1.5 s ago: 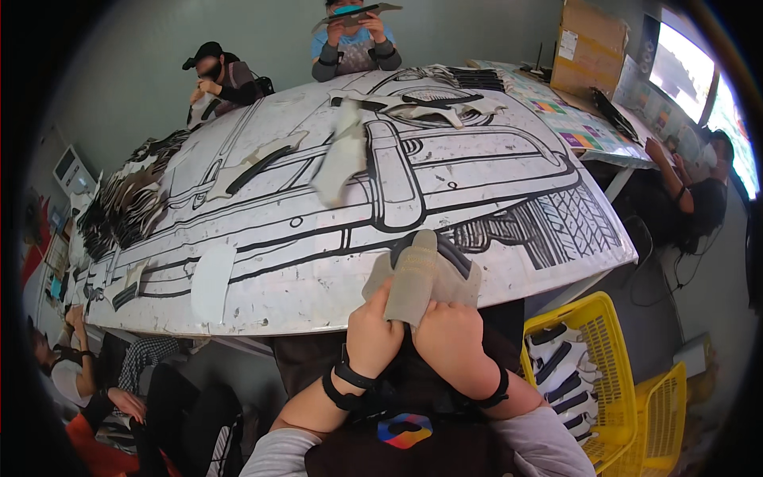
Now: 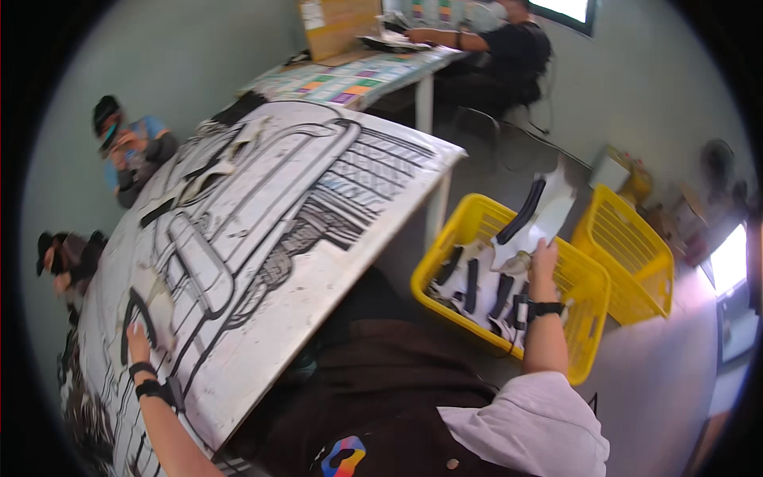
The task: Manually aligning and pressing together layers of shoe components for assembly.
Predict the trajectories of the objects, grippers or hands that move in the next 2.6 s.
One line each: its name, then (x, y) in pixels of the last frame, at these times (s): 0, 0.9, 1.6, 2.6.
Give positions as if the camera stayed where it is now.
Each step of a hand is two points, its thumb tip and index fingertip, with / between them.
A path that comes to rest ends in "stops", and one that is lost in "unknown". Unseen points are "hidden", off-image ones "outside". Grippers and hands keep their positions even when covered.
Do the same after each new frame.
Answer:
beige shoe upper with black strip: (536, 217) (516, 297) hidden hidden
beige shoe upper with black strip: (148, 315) (179, 361) hidden hidden
left hand: (144, 316)/(139, 316) (158, 385)/(161, 383) unknown
right hand: (547, 241)/(547, 237) (547, 322)/(550, 319) (485, 218)/(483, 208) (297, 285)/(283, 267)

